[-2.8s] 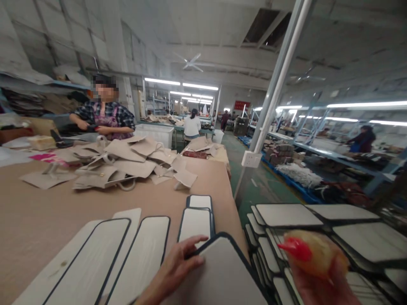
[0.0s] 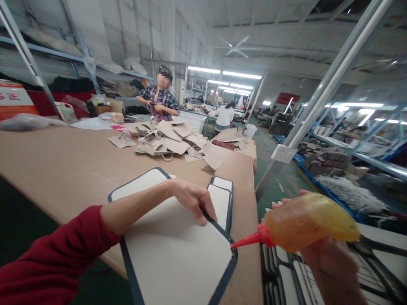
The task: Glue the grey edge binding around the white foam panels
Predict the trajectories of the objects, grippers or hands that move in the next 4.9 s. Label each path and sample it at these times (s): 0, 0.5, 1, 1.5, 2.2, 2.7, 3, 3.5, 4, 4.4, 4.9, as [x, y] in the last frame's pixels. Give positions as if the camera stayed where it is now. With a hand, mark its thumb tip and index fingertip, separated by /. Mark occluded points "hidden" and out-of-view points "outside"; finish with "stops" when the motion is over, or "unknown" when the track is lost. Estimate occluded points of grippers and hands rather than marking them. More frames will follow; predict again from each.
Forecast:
white foam panel with grey edge binding: [170, 241] [173, 233] [175, 231] [175, 226] [174, 220] [174, 212] [175, 207] [173, 203] [179, 204] [186, 203] [191, 206]
amber glue bottle with red nozzle: [303, 224] [303, 225] [310, 225] [299, 227] [294, 233] [291, 230] [289, 227] [290, 222] [292, 220] stops
left hand: [205, 229]/[216, 232] [209, 223]/[216, 224] [211, 212]/[215, 216] [208, 208]/[211, 211] [205, 200]/[207, 205] [201, 192]/[207, 195] [200, 187]/[207, 190] [201, 179]/[206, 183] [206, 176]/[210, 176] [211, 176]/[213, 178] [213, 177]/[214, 178]
right hand: [322, 234]/[304, 195] [321, 229]/[308, 199] [321, 230]/[317, 202] [309, 234]/[303, 205] [306, 236]/[296, 207] [304, 238]/[301, 207] [294, 230]/[292, 205] [293, 223]/[299, 209] [288, 219]/[306, 216] [290, 217]/[310, 214] [288, 218]/[311, 216]

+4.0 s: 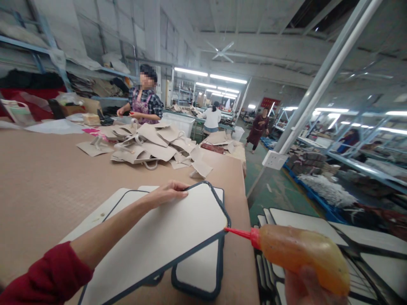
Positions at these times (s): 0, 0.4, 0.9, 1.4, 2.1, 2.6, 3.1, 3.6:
white foam panel with grey edge binding: [158, 237] [166, 235] [173, 237] [175, 243] [184, 241] [195, 239] [201, 230] [201, 222]
amber glue bottle with red nozzle: [299, 252] [298, 248] [297, 249] [295, 255] [298, 271] [302, 282] [302, 287] [297, 292]
left hand: [193, 196]/[198, 193] [199, 196]/[202, 194] [201, 196]/[203, 194] [202, 196]/[203, 194] [210, 193]/[209, 193] [216, 190]/[212, 190] [216, 184]/[213, 185] [210, 180]/[210, 181]
right hand: [296, 256]/[313, 244] [297, 250]/[316, 240] [294, 252]/[317, 243] [294, 260]/[314, 246] [300, 279]/[318, 257] [298, 294]/[319, 268] [300, 302]/[315, 262] outside/[305, 260]

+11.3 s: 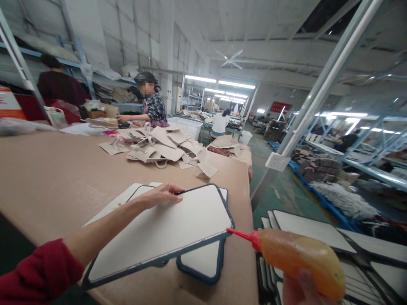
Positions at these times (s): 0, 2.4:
white foam panel with grey edge binding: [164, 229] [191, 228]
amber glue bottle with red nozzle: [296, 257] [274, 261]
left hand: [184, 200]/[192, 197] [200, 197]/[201, 192]
right hand: [296, 260]/[314, 251] [276, 263]/[284, 242]

